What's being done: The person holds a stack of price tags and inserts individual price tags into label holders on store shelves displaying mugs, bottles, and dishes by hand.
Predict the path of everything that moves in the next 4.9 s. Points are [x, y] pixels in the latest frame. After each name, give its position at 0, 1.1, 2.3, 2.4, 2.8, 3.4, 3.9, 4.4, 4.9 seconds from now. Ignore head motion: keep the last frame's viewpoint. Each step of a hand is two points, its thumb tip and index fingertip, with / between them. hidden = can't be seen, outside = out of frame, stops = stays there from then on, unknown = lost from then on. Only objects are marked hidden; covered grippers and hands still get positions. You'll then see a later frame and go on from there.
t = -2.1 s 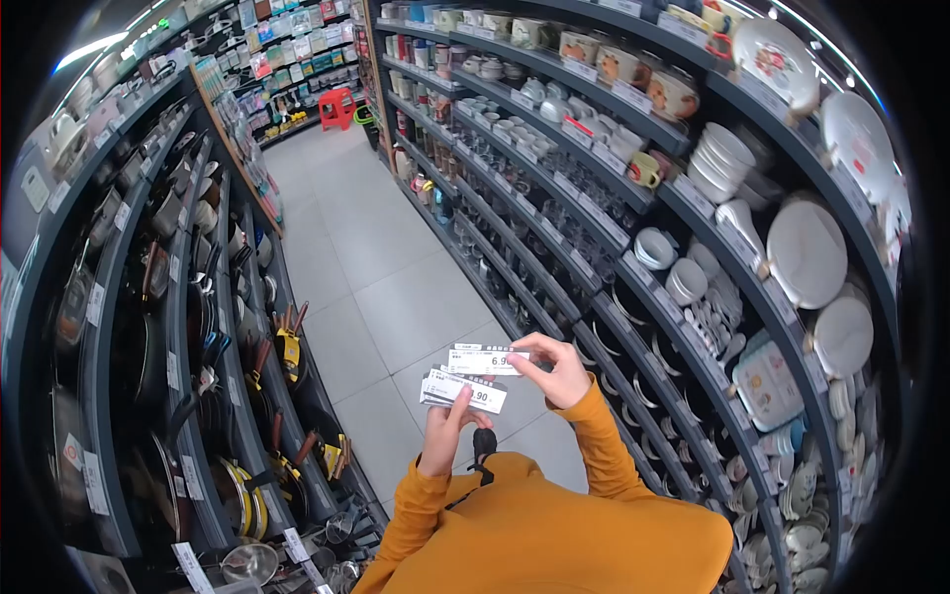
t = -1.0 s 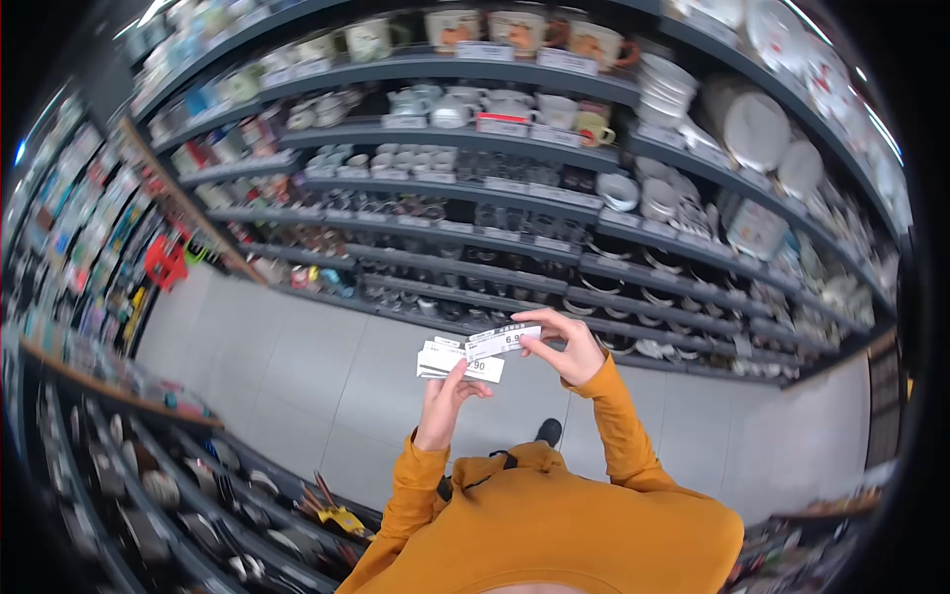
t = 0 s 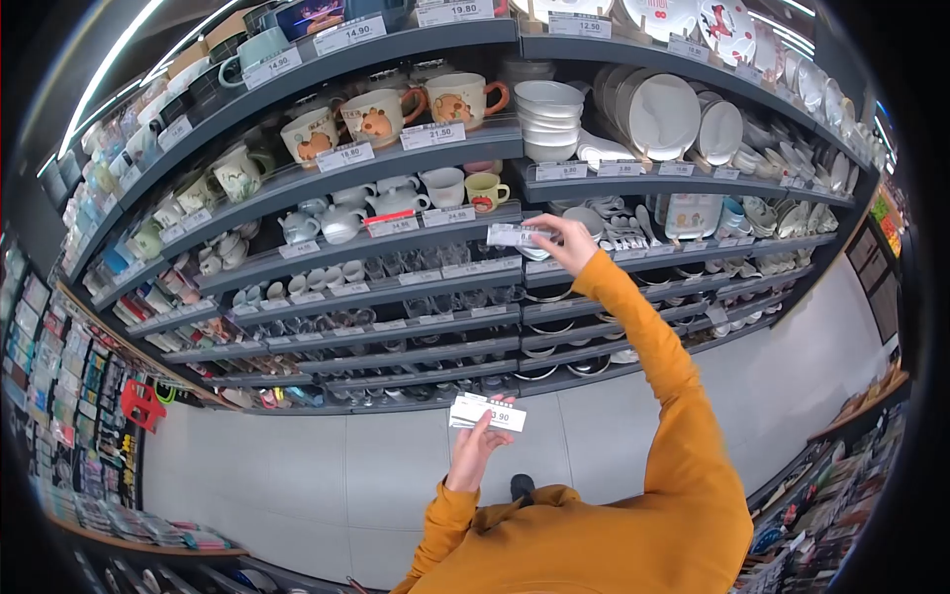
stack of price tags: [485, 414] [464, 407] [471, 402] [472, 401] [471, 400] [478, 397] [481, 399] stops
6.90 price tag: [518, 235] [492, 196] [491, 191] [492, 189] [490, 197] [495, 207] [494, 208] [486, 211] [496, 210]
13.90 price tag: [490, 416] [468, 408] [476, 403] [476, 402] [475, 401] [483, 398] [485, 400] stops
left hand: [488, 412]/[500, 397] [467, 405]/[480, 393] [473, 400]/[486, 387] [473, 399]/[486, 385] [472, 398]/[487, 385] [480, 394]/[494, 382] [484, 396]/[498, 385] stops
right hand: [534, 239]/[529, 224] [506, 196]/[501, 187] [504, 188]/[495, 181] [503, 187]/[496, 181] [504, 197]/[501, 192] [509, 197]/[502, 197] [505, 198]/[499, 198] [489, 204]/[485, 197] [485, 221]/[475, 202]

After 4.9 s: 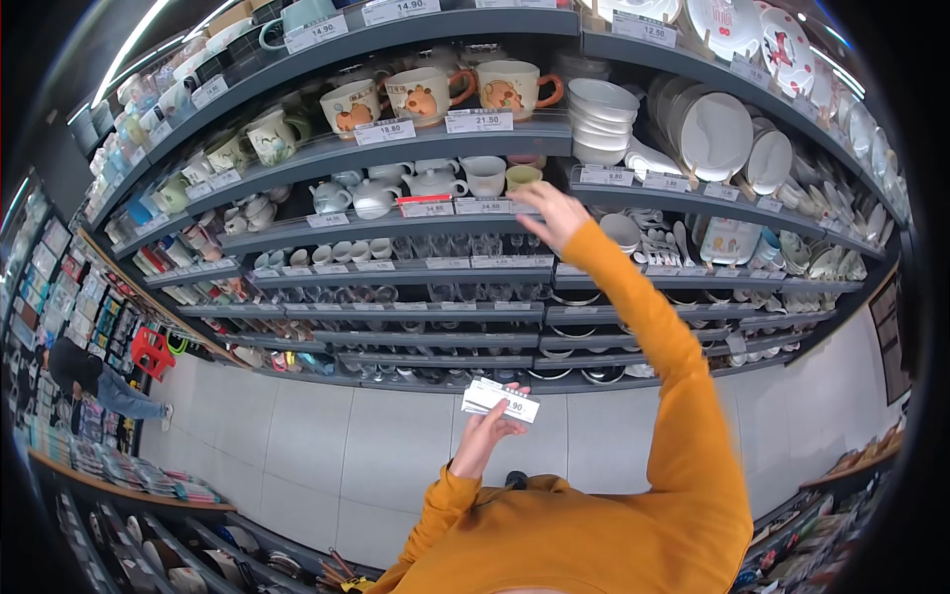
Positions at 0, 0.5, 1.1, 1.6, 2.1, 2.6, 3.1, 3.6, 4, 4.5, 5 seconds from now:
stack of price tags: [499, 401] [496, 396] [525, 417] [523, 425] [517, 428] [479, 444] [387, 463] [252, 484] [266, 482] [275, 424] [278, 394]
13.90 price tag: [503, 402] [509, 395] [581, 314] [597, 305] [586, 314] [513, 342] [358, 370] [225, 391] [227, 349] [288, 303] [236, 252]
24.00 price tag: hidden hidden [529, 418] [527, 427] [521, 430] [484, 444] [391, 464] [254, 485] [268, 483] [277, 424] [279, 395]
left hand: [502, 399]/[515, 388] [517, 396]/[518, 397] [533, 414]/[538, 405] [529, 423]/[535, 413] [522, 425]/[531, 417] [486, 444]/[494, 433] [389, 464]/[404, 453] [251, 484]/[260, 475] [265, 483]/[276, 475] [274, 421]/[287, 415] [277, 391]/[288, 386]
right hand: [524, 218]/[516, 196] [535, 406]/[543, 404] [616, 329]/[612, 324] [634, 314]/[632, 295] [622, 318]/[620, 300] [545, 339]/[538, 320] [373, 371]/[369, 348] [221, 394]/[218, 378] [227, 356]/[228, 341] [289, 305]/[291, 298] [239, 251]/[242, 247]

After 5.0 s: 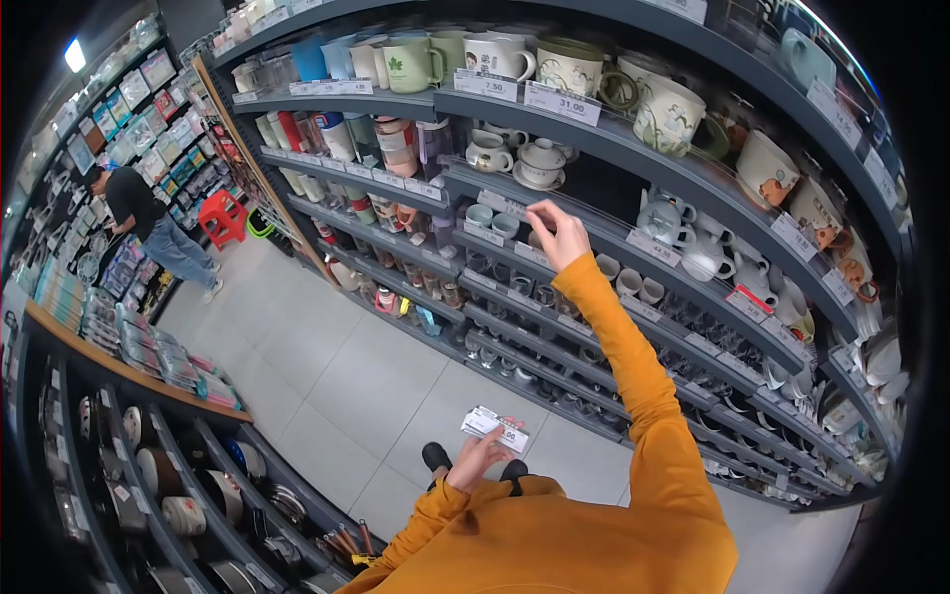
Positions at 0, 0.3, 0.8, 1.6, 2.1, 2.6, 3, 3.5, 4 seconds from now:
stack of price tags: [494, 429] [449, 387] [373, 343] [365, 338] [369, 371] [402, 478] [392, 505] [357, 474] [376, 482]
13.90 price tag: [506, 206] [470, 150] [468, 157] [474, 169] stops
24.00 price tag: [497, 431] [452, 389] [375, 345] [367, 341] [382, 375] [422, 482] [473, 516] [416, 480] [441, 469]
87.80 price tag: hidden hidden hidden hidden hidden hidden [393, 510] [358, 477] [377, 485]
left hand: [500, 428]/[510, 422] [453, 386]/[468, 383] [375, 341]/[388, 340] [365, 335]/[380, 342] [377, 377]/[382, 383] [412, 487]/[419, 489] [398, 507]/[414, 511] [362, 475]/[377, 475] [380, 484]/[396, 485]
right hand: [531, 216]/[531, 211] [491, 156]/[493, 154] [477, 154]/[482, 150] [461, 173]/[461, 158] [397, 392]/[403, 393] [436, 505]/[440, 504] [478, 549]/[474, 535] [428, 525]/[427, 511] [455, 516]/[451, 510]

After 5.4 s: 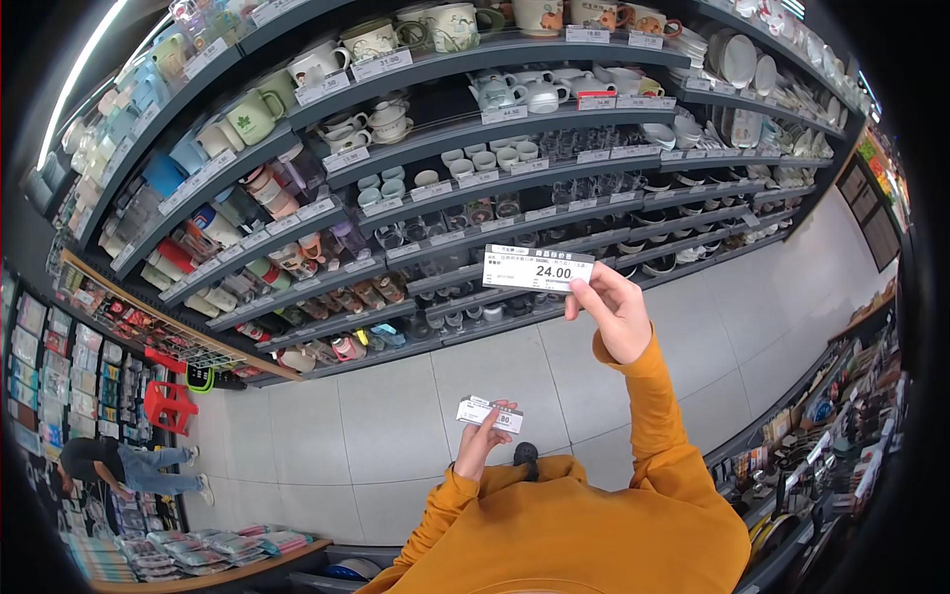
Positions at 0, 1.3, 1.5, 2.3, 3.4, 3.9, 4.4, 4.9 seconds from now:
stack of price tags: [490, 414] [501, 424] [507, 424] [517, 417] [521, 375] [488, 253] [466, 242] [470, 229]
24.00 price tag: [537, 270] [567, 276] [576, 276] [595, 269] [557, 242] [472, 38] [452, 25] [451, 39]
87.80 price tag: [493, 416] [504, 425] [510, 426] [520, 419] [524, 376] [491, 254] [469, 243] [473, 230]
left hand: [494, 410]/[507, 405] [509, 421]/[520, 415] [514, 420]/[525, 416] [523, 413]/[536, 407] [528, 368]/[540, 366] [493, 248]/[505, 249] [470, 236]/[482, 237] [475, 223]/[486, 225]
right hand: [576, 286]/[568, 291] [606, 293]/[596, 296] [614, 293]/[605, 298] [633, 288]/[622, 290] [591, 243]/[586, 208] [496, 34]/[493, 22] [471, 18]/[467, 9] [469, 25]/[466, 23]

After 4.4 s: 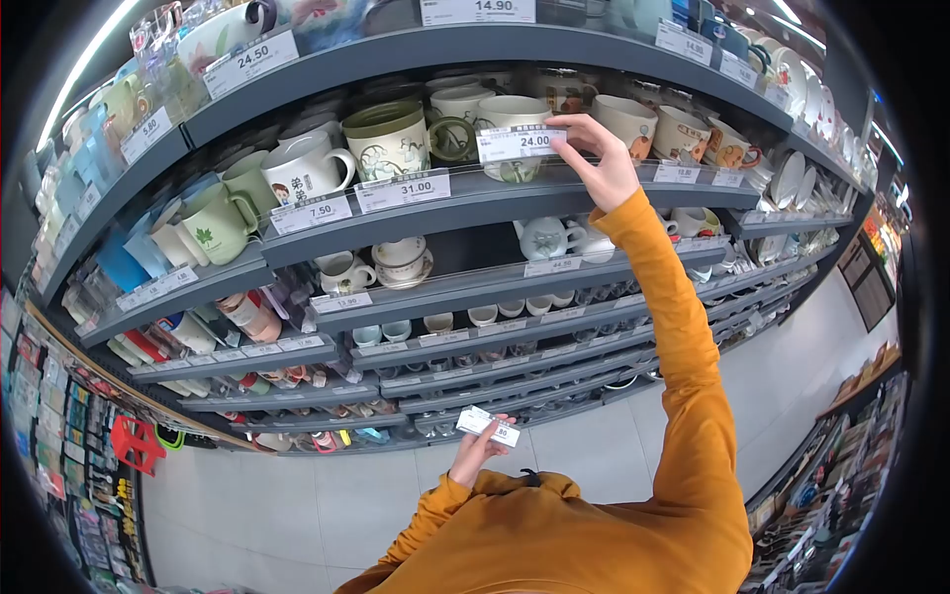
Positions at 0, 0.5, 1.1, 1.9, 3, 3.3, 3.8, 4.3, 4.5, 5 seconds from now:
stack of price tags: [487, 426] [494, 414] [487, 426] [568, 507] [618, 570] [618, 571] [610, 576] [575, 591] outside outside
24.00 price tag: [521, 143] [515, 165] [509, 174] stops
87.80 price tag: [490, 428] [497, 415] [491, 424] [618, 444] [734, 514] [724, 514] [709, 529] [612, 555] [580, 565] outside
19.80 price tag: hidden hidden hidden [572, 508] [622, 569] [622, 570] [614, 575] [580, 589] outside outside
left hand: [493, 423]/[505, 418] [501, 410]/[512, 406] [493, 423]/[502, 428] [576, 507]/[582, 497] [629, 568]/[632, 565] [628, 568]/[634, 563] [620, 574]/[626, 569] [587, 590]/[588, 590] outside outside
right hand: [557, 143]/[551, 123] [549, 152]/[542, 144] [516, 393]/[522, 380] [643, 445]/[642, 439] [755, 505]/[753, 489] [746, 503]/[743, 489] [734, 515]/[731, 501] [643, 543]/[638, 533] [608, 558]/[604, 545] outside

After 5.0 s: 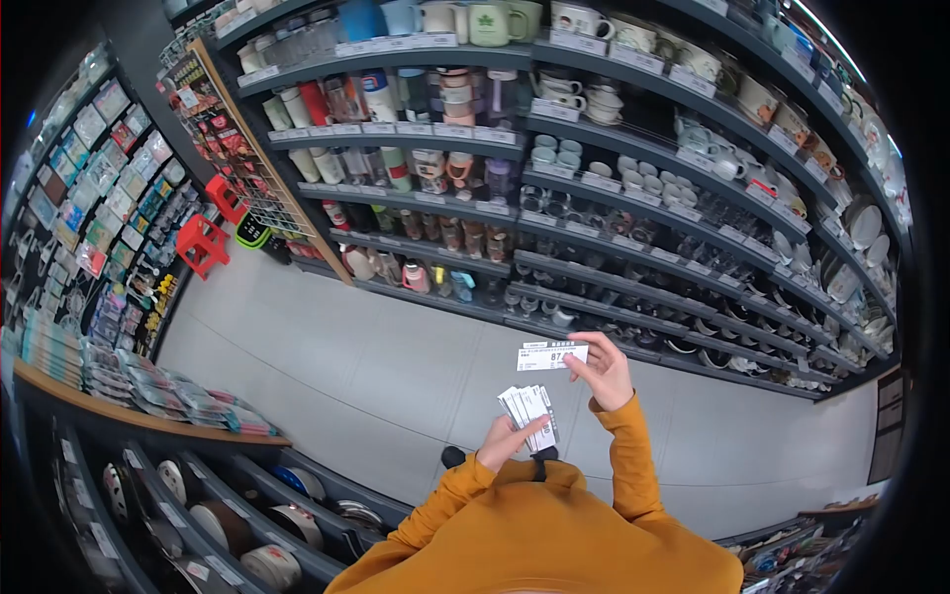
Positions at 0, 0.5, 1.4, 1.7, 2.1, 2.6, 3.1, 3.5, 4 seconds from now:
stack of price tags: [528, 416] [359, 392] [325, 238] [324, 222] [329, 211] [317, 180] [304, 171] [250, 189] [235, 205]
87.80 price tag: [552, 355] [376, 333] [398, 178] [399, 183] [397, 189] stops
19.80 price tag: [536, 416] [365, 392] [330, 236] [329, 221] [333, 210] [322, 178] [311, 166] [258, 182] [243, 195]
left hand: [543, 420]/[545, 419] [371, 391]/[379, 396] [334, 233]/[336, 240] [332, 218]/[334, 223] [334, 207]/[337, 213] [322, 177]/[327, 185] [311, 168]/[315, 171] [256, 185]/[263, 185] [237, 201]/[245, 204]
right hand: [567, 362]/[570, 340] [387, 334]/[391, 326] [403, 176]/[406, 178] [405, 181]/[408, 182] [404, 184]/[406, 187] [358, 164]/[357, 171] [321, 167]/[327, 161] [267, 179]/[274, 173] [248, 194]/[256, 187]

